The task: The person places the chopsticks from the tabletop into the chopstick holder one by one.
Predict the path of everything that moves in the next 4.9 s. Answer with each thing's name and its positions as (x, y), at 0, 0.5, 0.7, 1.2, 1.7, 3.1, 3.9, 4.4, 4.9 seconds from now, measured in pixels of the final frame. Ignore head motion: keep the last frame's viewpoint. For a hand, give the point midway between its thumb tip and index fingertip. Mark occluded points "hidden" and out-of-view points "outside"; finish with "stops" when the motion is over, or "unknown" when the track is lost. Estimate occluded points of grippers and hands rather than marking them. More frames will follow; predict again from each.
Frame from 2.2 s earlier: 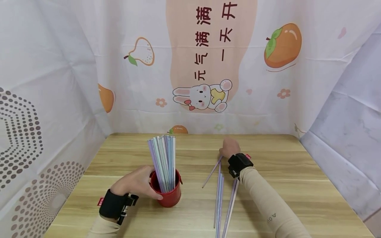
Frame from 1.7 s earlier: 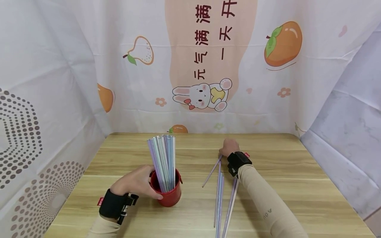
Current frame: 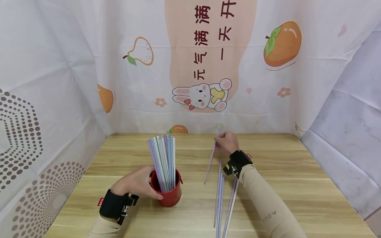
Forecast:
purple straw-like chopstick: (212, 157) (204, 150) (201, 147) (196, 143) (186, 141) (162, 162) (162, 166) (162, 166) hidden
right hand: (220, 141) (210, 130) (207, 129) (200, 128) (190, 126) (162, 150) (162, 159) (161, 160) (175, 153)

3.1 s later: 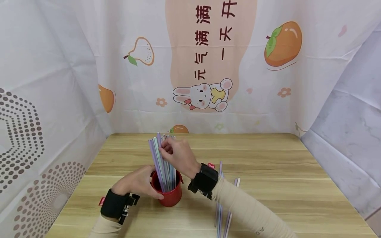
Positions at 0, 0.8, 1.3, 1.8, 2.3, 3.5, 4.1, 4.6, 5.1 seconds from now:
purple straw-like chopstick: (218, 192) (218, 192) (218, 192) (218, 192) (218, 192) (219, 192) (217, 190) (213, 189) (207, 181)
right hand: (162, 150) (163, 159) (162, 160) (176, 153) (208, 152) (226, 165) (221, 165) (215, 160) (204, 146)

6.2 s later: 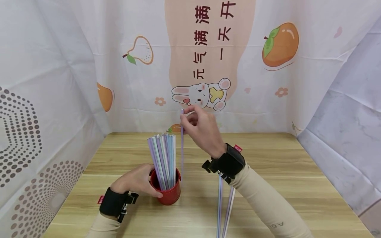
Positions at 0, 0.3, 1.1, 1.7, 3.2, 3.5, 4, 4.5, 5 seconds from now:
purple straw-like chopstick: (182, 147) (178, 145) (170, 158) (169, 163) hidden hidden hidden hidden hidden
right hand: (185, 117) (183, 115) (171, 134) (168, 143) (224, 158) (239, 172) (243, 184) (241, 184) (235, 183)

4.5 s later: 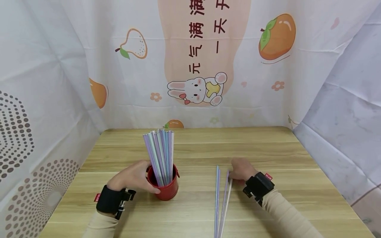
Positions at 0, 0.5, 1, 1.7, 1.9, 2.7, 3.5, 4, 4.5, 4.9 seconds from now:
pale pink straw-like chopstick: (227, 204) (232, 204) (233, 200) (225, 186) (221, 180) (201, 165) (182, 145) (173, 136) (168, 148) (166, 153)
right hand: (238, 178) (232, 177) (229, 175) (220, 156) (216, 151) (195, 137) (181, 119) (178, 111) (169, 124) (166, 132)

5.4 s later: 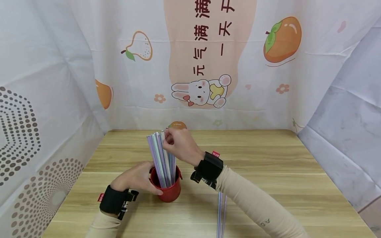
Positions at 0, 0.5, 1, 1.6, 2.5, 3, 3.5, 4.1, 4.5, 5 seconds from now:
purple straw-like chopstick: (225, 206) (225, 206) (225, 206) (225, 206) (225, 206) (225, 206) (225, 206) (226, 208) (228, 208) (238, 204)
right hand: (166, 142) (166, 146) (167, 147) (171, 143) (210, 159) (220, 165) (231, 175) (234, 178) (231, 177) (230, 173)

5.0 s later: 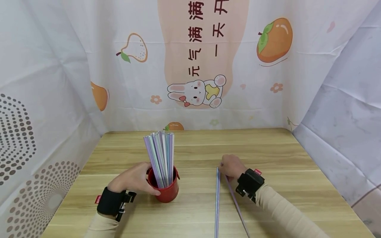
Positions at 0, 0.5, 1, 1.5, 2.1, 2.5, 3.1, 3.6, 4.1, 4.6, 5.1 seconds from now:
purple straw-like chopstick: (235, 202) (231, 191) (223, 179) (214, 171) (206, 165) (197, 157) (185, 146) (176, 134) (164, 148) (157, 159) (155, 162)
right hand: (227, 172) (223, 164) (213, 151) (205, 145) (197, 137) (189, 130) (181, 120) (177, 109) (162, 123) (155, 138) (154, 147)

